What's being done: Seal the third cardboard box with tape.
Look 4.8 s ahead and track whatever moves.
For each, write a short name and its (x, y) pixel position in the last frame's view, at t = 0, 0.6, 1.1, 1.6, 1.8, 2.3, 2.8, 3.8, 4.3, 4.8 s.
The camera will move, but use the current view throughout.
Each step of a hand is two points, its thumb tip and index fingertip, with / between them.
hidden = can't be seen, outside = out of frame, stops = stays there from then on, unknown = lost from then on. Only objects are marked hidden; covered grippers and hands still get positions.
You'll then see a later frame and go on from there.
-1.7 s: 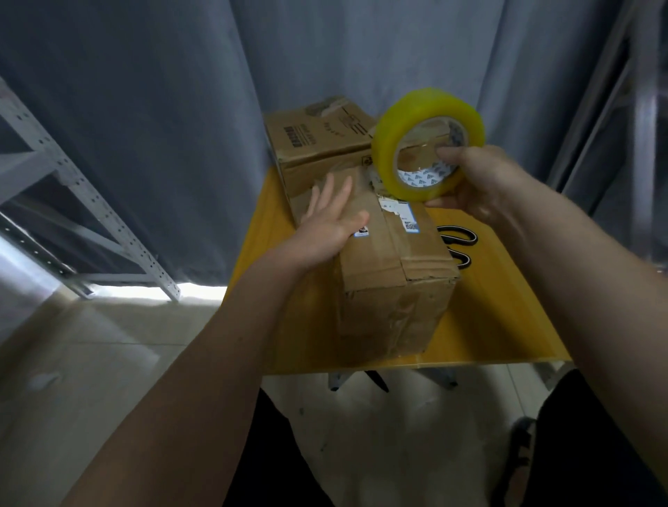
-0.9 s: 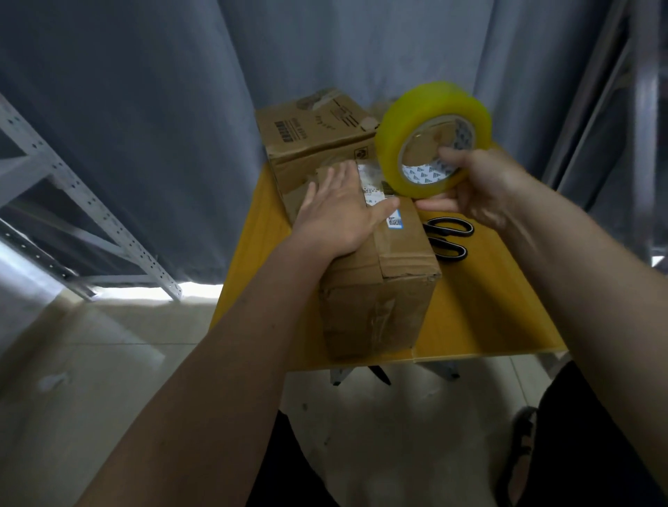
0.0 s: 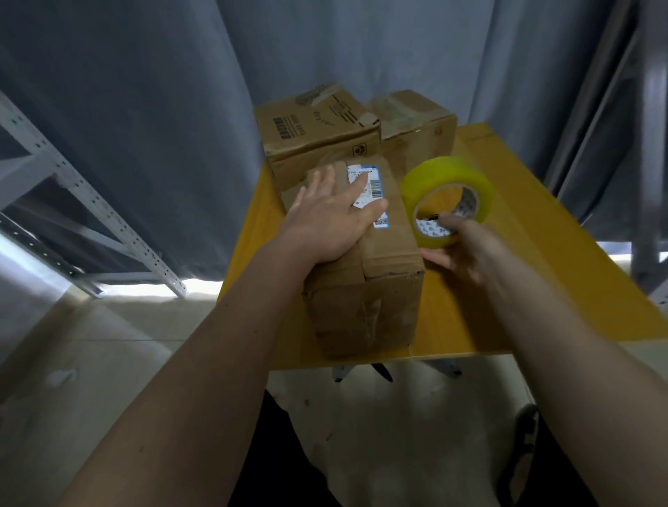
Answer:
taped cardboard box with white shipping label: (361, 259) (330, 259) (357, 265) (353, 256) (344, 261) (339, 267) (332, 272) (359, 308) (365, 304) (371, 301)
yellow roll of packing tape: (446, 202) (398, 167) (344, 147) (410, 157) (429, 160) (431, 194) (424, 226) (386, 207) (394, 195) (386, 188)
black-handled scissors: (418, 240) (418, 240) (418, 240) (418, 240) (418, 240) (418, 240) (418, 240) (418, 240) (418, 240) (423, 213)
left hand: (382, 199)/(364, 169) (310, 192)/(299, 168) (332, 207)/(314, 207) (320, 213)/(317, 212) (309, 221)/(307, 217) (295, 229)/(297, 217) (285, 243)/(293, 239) (374, 220)/(349, 203) (382, 223)/(376, 212) (401, 197)/(373, 198)
right hand: (429, 219)/(430, 223) (375, 188)/(374, 203) (353, 165)/(360, 176) (421, 159)/(419, 149) (446, 156)/(444, 141) (449, 186)/(455, 179) (435, 215)/(450, 199) (394, 206)/(397, 197) (417, 181)/(415, 170) (422, 236)/(432, 225)

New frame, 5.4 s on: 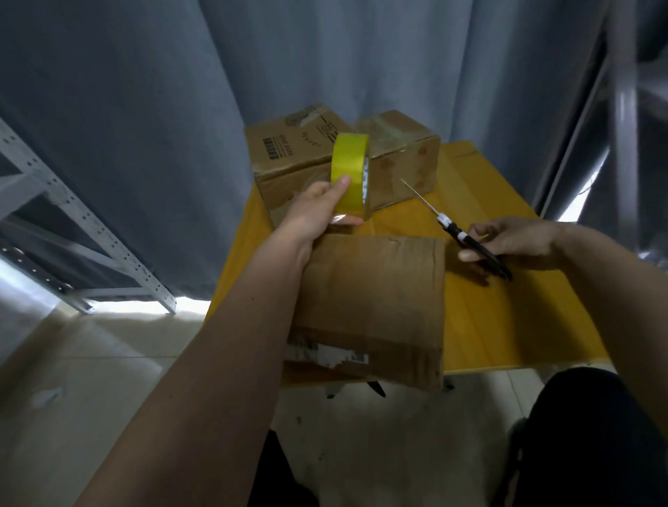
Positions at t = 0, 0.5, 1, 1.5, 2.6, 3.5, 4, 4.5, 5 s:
taped cardboard box with white shipping label: (360, 305) (364, 299) (358, 296) (358, 296) (358, 296) (358, 296) (358, 296) (358, 296) (333, 297)
yellow roll of packing tape: (351, 174) (341, 163) (334, 158) (338, 155) (319, 139) (609, 212) (546, 267) (541, 268) (526, 293)
black-handled scissors: (461, 235) (428, 218) (394, 215) (397, 215) (461, 249) (445, 262) stops
left hand: (349, 175)/(350, 190) (344, 173)/(348, 188) (340, 172)/(344, 184) (346, 175)/(345, 183) (343, 174)/(340, 176) (540, 272)/(532, 272) (485, 300)/(475, 307) (467, 311)/(441, 288) (329, 212)/(292, 192)
right hand: (463, 268)/(470, 256) (447, 241)/(454, 241) (409, 235)/(417, 234) (411, 238)/(423, 231) (446, 259)/(462, 260) (529, 202)/(541, 192) (513, 247)/(512, 234) (522, 238)/(516, 217) (507, 182)/(498, 172)

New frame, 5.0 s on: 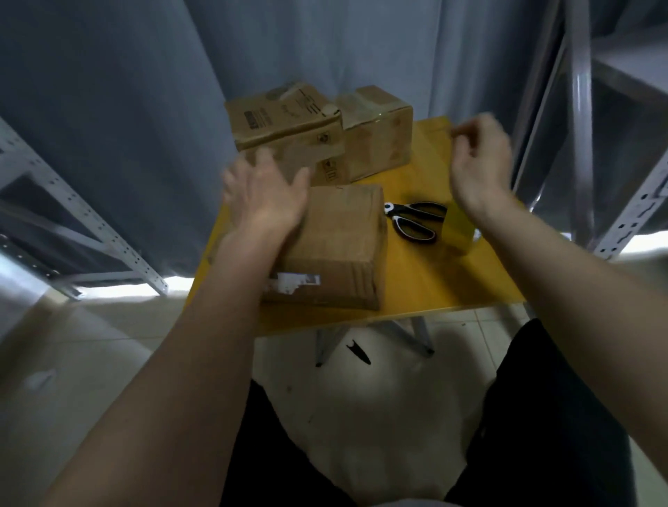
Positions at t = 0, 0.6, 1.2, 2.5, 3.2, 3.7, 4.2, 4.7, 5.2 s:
taped cardboard box with white shipping label: (308, 246) (288, 215) (303, 225) (292, 219) stops
yellow roll of packing tape: (461, 225) (461, 225) (461, 225) (472, 218) (478, 51) (229, 105) (236, 119) (216, 121) (212, 132)
left hand: (302, 169)/(269, 153) (213, 198)/(219, 235) (227, 193)/(207, 196) (452, 256)/(441, 235) (414, 147)/(407, 135) (211, 153)/(212, 153) (231, 176)/(227, 176) (215, 179)/(213, 180) (224, 193)/(221, 193)
right hand: (461, 138)/(455, 131) (382, 144)/(364, 166) (350, 162)/(349, 157) (476, 208)/(477, 189) (449, 81)/(457, 67) (283, 123)/(279, 110) (289, 113)/(289, 105) (267, 109)/(270, 108) (262, 114)/(271, 111)

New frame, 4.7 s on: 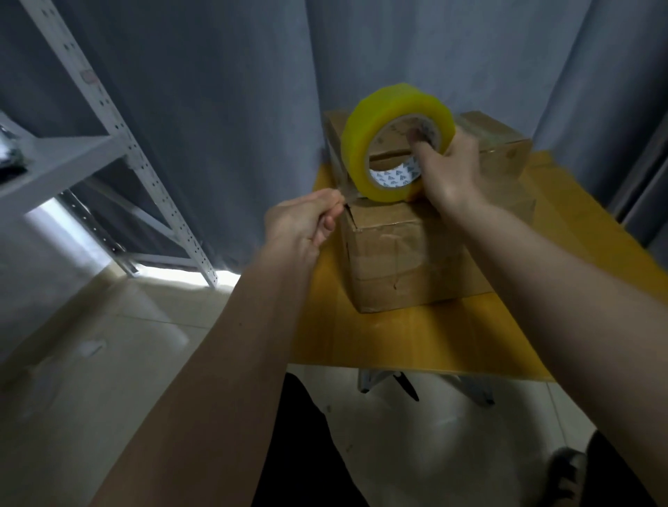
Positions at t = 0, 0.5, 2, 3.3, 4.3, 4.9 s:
taped cardboard box with white shipping label: (430, 246) (430, 246) (435, 247) (443, 245) (456, 244) (460, 241)
yellow roll of packing tape: (398, 143) (391, 152) (388, 156) (455, 146) (483, 141) (515, 136)
left hand: (341, 196)/(338, 196) (342, 210)/(339, 210) (414, 234)/(369, 179) (429, 243)/(382, 163) (458, 243)/(387, 175) (477, 241)/(399, 170)
right hand: (412, 130)/(410, 129) (403, 135)/(407, 132) (402, 154)/(400, 153) (451, 151)/(468, 144) (483, 149)/(495, 143) (529, 131)/(533, 124)

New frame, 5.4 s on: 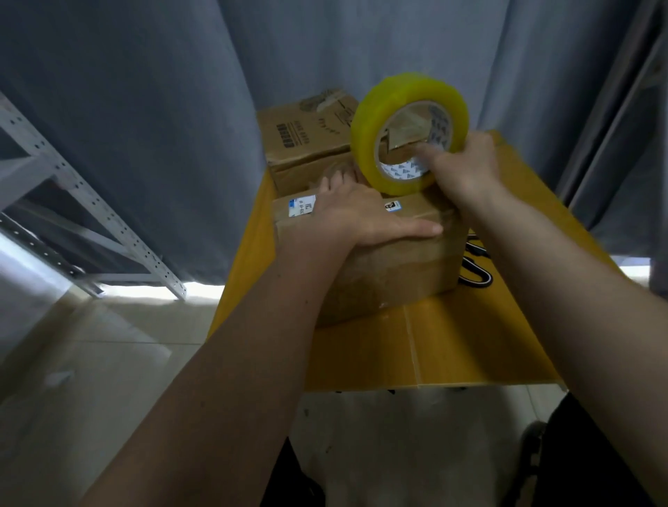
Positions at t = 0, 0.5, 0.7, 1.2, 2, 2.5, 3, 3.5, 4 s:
taped cardboard box with white shipping label: (374, 251) (377, 254) (377, 254) (377, 253) (376, 243) (375, 242) (415, 201) (388, 240) (391, 236)
yellow roll of packing tape: (409, 134) (455, 125) (458, 125) (473, 125) (502, 150) (490, 178) outside (324, 94) (375, 79)
left hand: (436, 230)/(368, 171) (436, 231)/(362, 160) (436, 231)/(362, 159) (436, 230)/(362, 161) (462, 232)/(400, 151) (455, 237)/(418, 150) (448, 157)/(353, 84) (381, 187)/(354, 149) (383, 185)/(304, 113)
right hand: (415, 145)/(418, 140) (463, 117)/(466, 102) (467, 114)/(475, 99) (478, 115)/(489, 119) (490, 162)/(493, 164) (460, 199)/(449, 207) (440, 44)/(442, 50) (338, 101)/(362, 115) (391, 77)/(405, 94)

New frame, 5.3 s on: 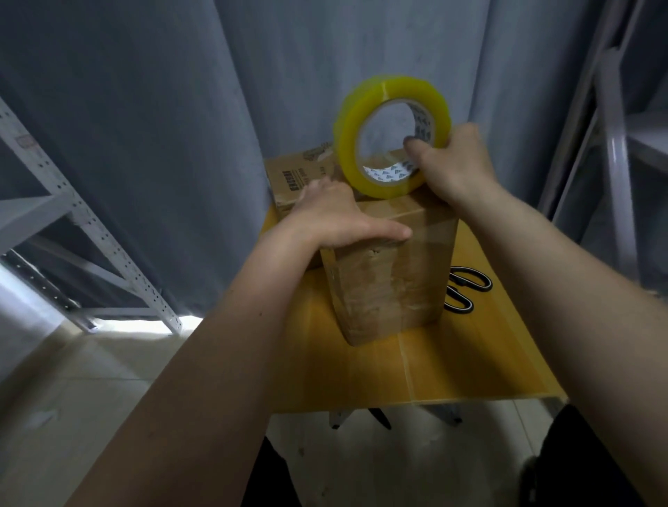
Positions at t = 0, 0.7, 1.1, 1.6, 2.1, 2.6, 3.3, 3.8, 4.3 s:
taped cardboard box with white shipping label: (388, 259) (389, 259) (386, 258) (378, 261) (376, 264) (381, 261) (380, 265) (387, 242) (376, 284)
yellow roll of packing tape: (392, 137) (433, 130) (423, 130) (426, 128) (474, 120) (467, 185) (461, 184) (458, 146) (341, 205)
left hand: (411, 231)/(355, 185) (408, 239)/(338, 169) (416, 235)/(341, 172) (433, 229)/(371, 157) (426, 230)/(356, 161) (433, 232)/(366, 164) (446, 236)/(409, 160) (426, 201)/(403, 147) (355, 281)/(307, 229)
right hand: (406, 134)/(419, 154) (438, 112)/(441, 136) (432, 134)/(437, 152) (440, 125)/(436, 138) (491, 100)/(499, 96) (472, 186)/(475, 185) (434, 207)/(431, 212) (451, 172)/(457, 178) (357, 200)/(365, 201)

